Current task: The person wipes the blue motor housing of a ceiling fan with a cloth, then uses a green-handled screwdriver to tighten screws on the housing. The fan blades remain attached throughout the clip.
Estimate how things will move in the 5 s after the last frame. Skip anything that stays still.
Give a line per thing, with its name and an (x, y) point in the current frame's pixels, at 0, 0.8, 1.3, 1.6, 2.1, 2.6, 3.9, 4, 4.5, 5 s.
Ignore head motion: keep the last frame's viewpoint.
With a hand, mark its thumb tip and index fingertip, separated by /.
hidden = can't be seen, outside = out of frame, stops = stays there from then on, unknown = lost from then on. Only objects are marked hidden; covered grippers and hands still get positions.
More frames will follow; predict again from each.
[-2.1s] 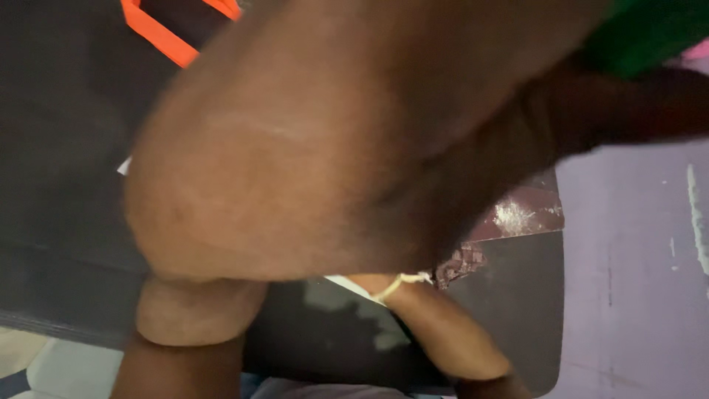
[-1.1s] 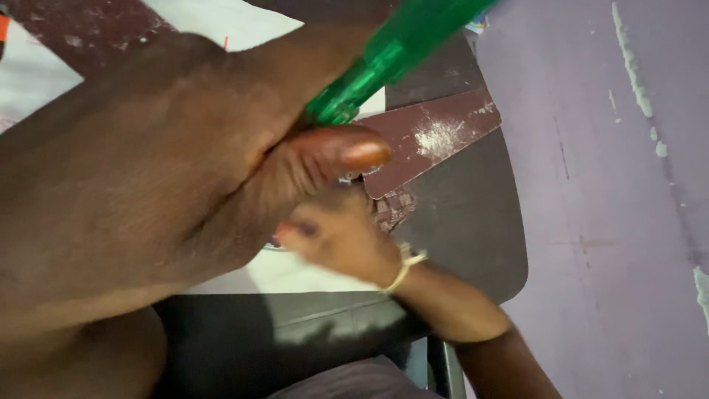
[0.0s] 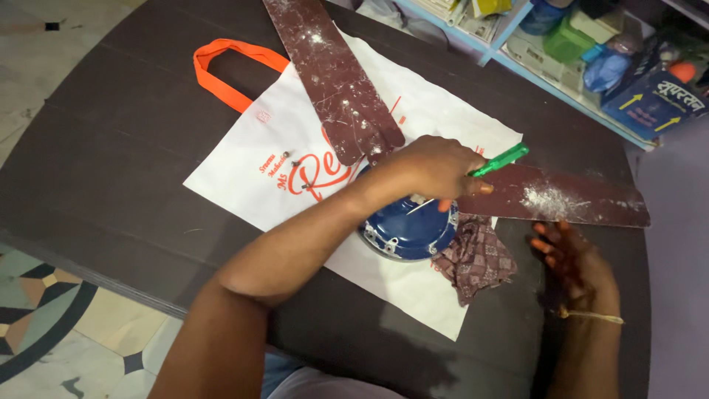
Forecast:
green-handled screwdriver: (476, 173) (472, 175) (468, 170) (415, 92) (450, 98) (507, 108) (519, 144) (516, 169) (459, 183) (408, 164)
maroon fan blade with a white patch: (548, 197) (539, 169) (538, 163) (546, 158) (470, 133) (455, 109) stops
maroon fan blade with white speckles: (327, 72) (327, 72) (327, 72) (327, 72) (327, 72) (322, 62) (224, 164) stops
left hand: (486, 191)/(471, 183) (479, 192)/(466, 177) (473, 183)/(460, 183) (444, 104)/(436, 130) (422, 119)/(427, 131) (518, 126)/(536, 113) (526, 165)/(550, 144) (521, 192)/(538, 175) (449, 197)/(475, 183) (400, 187)/(396, 175)
right hand: (568, 227)/(557, 224) (554, 190)/(542, 188) (538, 185)/(539, 176) (555, 175)/(550, 167) (506, 145)/(505, 142) (409, 182)/(427, 156) (438, 207)/(447, 197) (431, 202)/(440, 189) (491, 178)/(490, 164) (421, 178)/(439, 145)

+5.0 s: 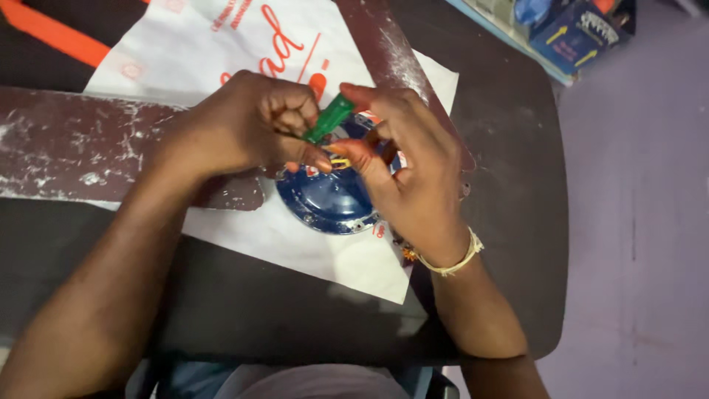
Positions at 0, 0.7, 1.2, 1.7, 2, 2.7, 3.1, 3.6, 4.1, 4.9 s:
green-handled screwdriver: (321, 127) (320, 112) (322, 114) (319, 119) (321, 119) (319, 119) (320, 113) (322, 119) (326, 119) (318, 134)
left hand: (319, 155)/(312, 141) (315, 137)/(331, 129) (315, 140)/(327, 135) (310, 143)/(318, 138) (315, 139)/(321, 140) (311, 141)/(321, 136) (308, 133)/(317, 127) (314, 138)/(328, 129) (314, 137)/(320, 130) (328, 167)/(330, 137)
right hand: (337, 145)/(353, 101) (322, 109)/(331, 75) (319, 116)/(328, 81) (317, 122)/(323, 88) (322, 119)/(325, 86) (315, 120)/(324, 86) (314, 112)/(321, 82) (320, 114)/(335, 99) (326, 119)/(329, 93) (301, 142)/(307, 112)

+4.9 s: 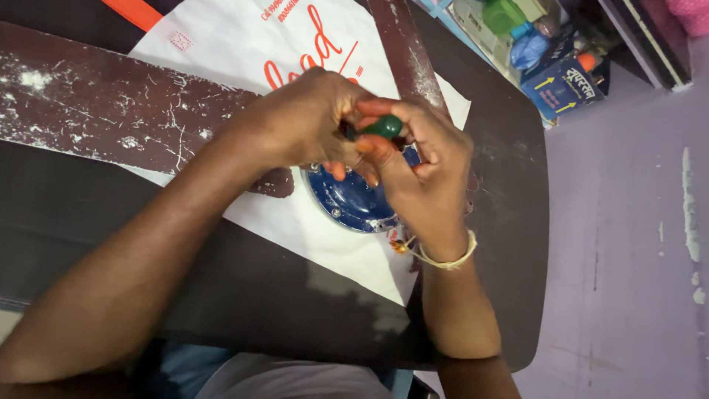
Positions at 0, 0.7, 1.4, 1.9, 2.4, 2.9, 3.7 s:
left hand: (365, 164)/(368, 136) (360, 161)/(349, 133) (349, 155)/(367, 135) (352, 165)/(368, 119) (343, 157)/(355, 135) (355, 168)/(365, 124) (357, 167)/(339, 133)
right hand: (357, 135)/(369, 109) (378, 125)/(386, 97) (378, 123)/(379, 69) (383, 135)/(374, 87) (385, 138)/(378, 108) (374, 133)/(376, 102) (361, 133)/(378, 103)

